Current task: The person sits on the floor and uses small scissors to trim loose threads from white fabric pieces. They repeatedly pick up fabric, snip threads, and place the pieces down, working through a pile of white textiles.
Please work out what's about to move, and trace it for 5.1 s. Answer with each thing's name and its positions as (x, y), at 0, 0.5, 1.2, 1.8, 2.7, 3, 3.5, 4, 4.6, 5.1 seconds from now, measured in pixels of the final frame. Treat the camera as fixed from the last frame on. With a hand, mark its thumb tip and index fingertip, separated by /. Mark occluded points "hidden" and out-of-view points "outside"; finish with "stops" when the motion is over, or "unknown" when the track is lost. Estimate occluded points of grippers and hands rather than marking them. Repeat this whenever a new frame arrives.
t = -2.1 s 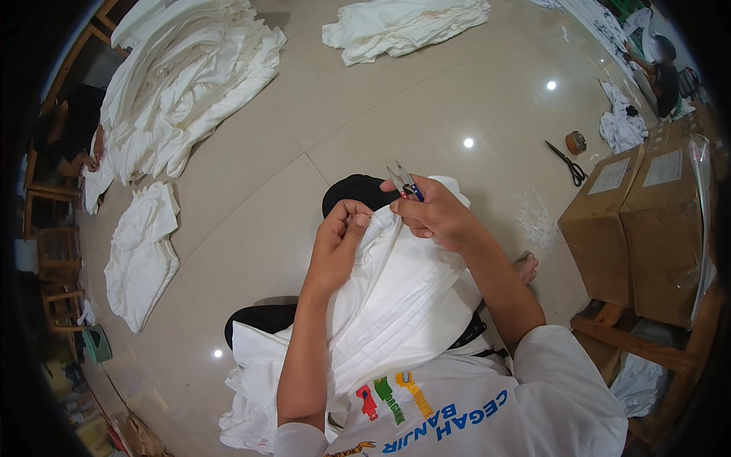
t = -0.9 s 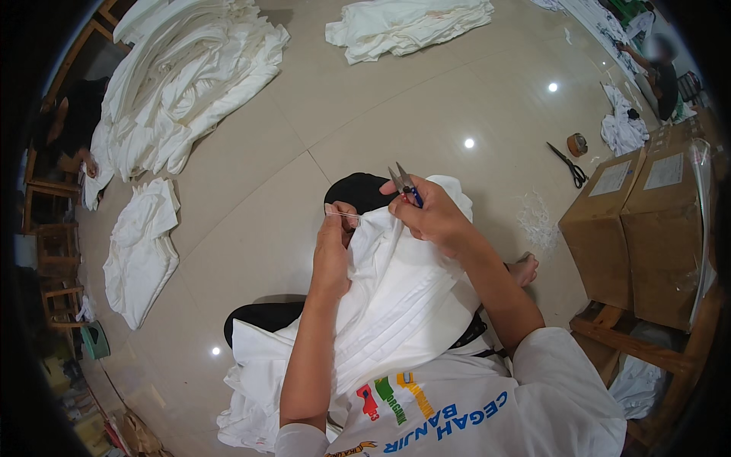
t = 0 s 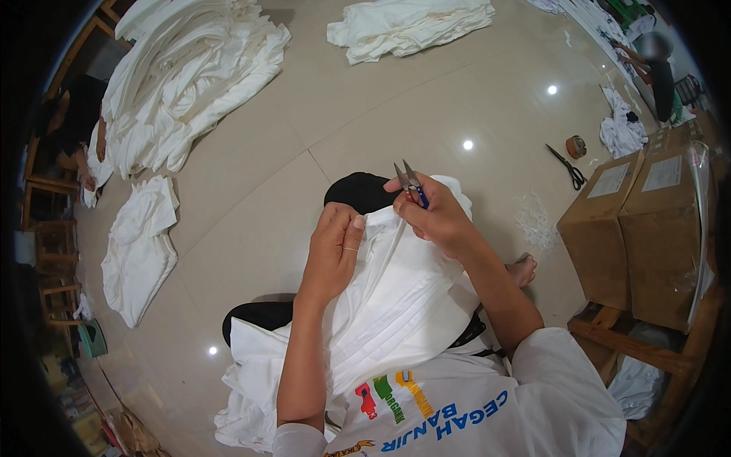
small blue-handled thread snips: (412, 186) (413, 228) (386, 252) (391, 254) (423, 233) (415, 247) (412, 283) (410, 279) (407, 274) (406, 270)
white T-shirt: (388, 295) (382, 300) (381, 305) (384, 306) (399, 301) (401, 304) (398, 317) stops
left hand: (359, 219)/(357, 227) (352, 223)/(355, 224) (355, 227)/(354, 228) (354, 228)/(355, 230) (380, 245)/(382, 247) (374, 248)/(375, 251) (370, 262)/(367, 262) (356, 261)/(357, 262) (360, 259)/(361, 261) (362, 257)/(362, 263)
right hand: (395, 204)/(391, 191) (420, 204)/(388, 231) (389, 227)/(375, 257) (391, 227)/(377, 254) (417, 241)/(423, 231) (402, 254)/(407, 239) (416, 261)/(393, 292) unknown

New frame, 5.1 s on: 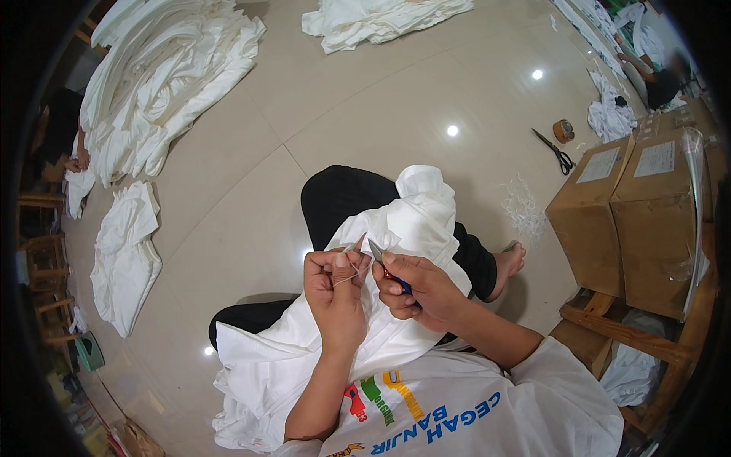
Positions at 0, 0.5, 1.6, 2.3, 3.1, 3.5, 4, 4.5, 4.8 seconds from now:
small blue-handled thread snips: (387, 267) (384, 265) hidden (474, 167) (450, 166) (450, 134) (482, 273) (511, 249) (513, 130)
white T-shirt: (379, 320) (378, 319) (327, 333) (333, 329) (338, 326) (325, 307) (349, 294) (323, 320) (266, 361)
left hand: (340, 256)/(340, 261) (354, 265)/(358, 266) (363, 288)/(356, 274) (242, 361)/(227, 354) (244, 386)/(235, 380) (204, 359)/(195, 353) (298, 408)/(299, 392) (274, 419)/(278, 398) outside/(215, 452)
right hand: (392, 251)/(376, 277) (368, 276)/(356, 257) (469, 206)/(473, 179) (449, 172)/(447, 158) (426, 182)/(427, 171) (420, 136)/(421, 139) (465, 276)/(473, 261) (480, 258)/(484, 219) (470, 148)/(466, 99)

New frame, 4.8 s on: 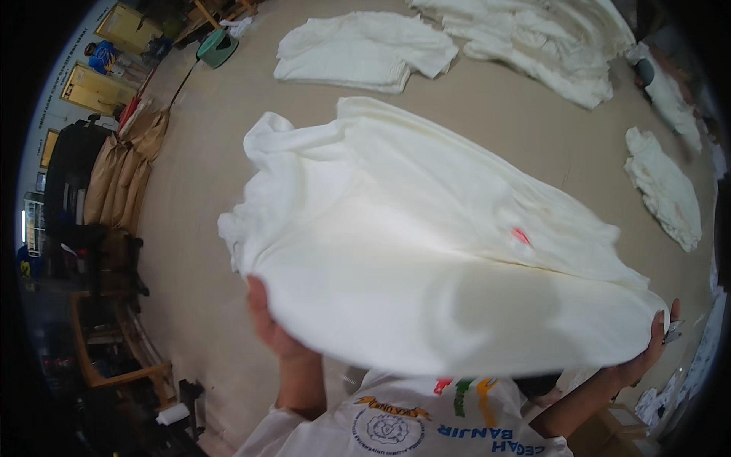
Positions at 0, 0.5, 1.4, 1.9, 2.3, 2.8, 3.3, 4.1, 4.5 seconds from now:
small blue-handled thread snips: (672, 331) (701, 284) (476, 137) (553, 237) (522, 247) (362, 232) (620, 183) hidden (689, 198)
white T-shirt: (428, 257) (425, 317) (354, 41) stops
white T-shirt: (285, 257) (285, 257) (285, 257) (271, 270) (246, 258) (187, 296) (260, 116) (611, 33) (539, 289)
left hand: (243, 284)/(271, 242) (170, 291)/(187, 237) (273, 152)/(273, 160) (342, 294)/(329, 279) (269, 279)/(257, 270) (82, 289)/(80, 253) (92, 69)/(126, 24) outside (330, 328)/(340, 318)
right hand: (663, 318)/(670, 299) (674, 275)/(675, 263) (456, 141)/(457, 140) (534, 232)/(532, 236) (501, 250)/(501, 246) (332, 246)/(338, 193) (581, 166)/(605, 130) unknown

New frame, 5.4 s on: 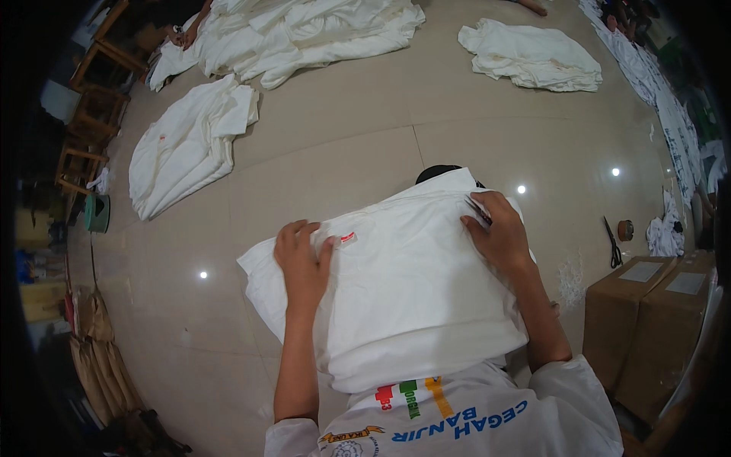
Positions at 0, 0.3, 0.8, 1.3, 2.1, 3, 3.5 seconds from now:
small blue-handled thread snips: (479, 210) (403, 203) (377, 228) (376, 229) (377, 288) (405, 280) (452, 238)
white T-shirt: (400, 286) (393, 285) (396, 289) (395, 296) (404, 267) (400, 287) (390, 284)
left hand: (326, 239)/(317, 228) (350, 225)/(348, 220) (347, 261)/(345, 254) (360, 268)/(359, 269) (348, 257)/(348, 262) (347, 262)/(351, 269) (345, 272)/(346, 256)
right hand: (467, 218)/(475, 198) (402, 216)/(400, 194) (370, 241)/(360, 234) (370, 244)/(369, 232) (378, 264)/(367, 296) (370, 286)/(376, 272) (427, 238)/(429, 236)

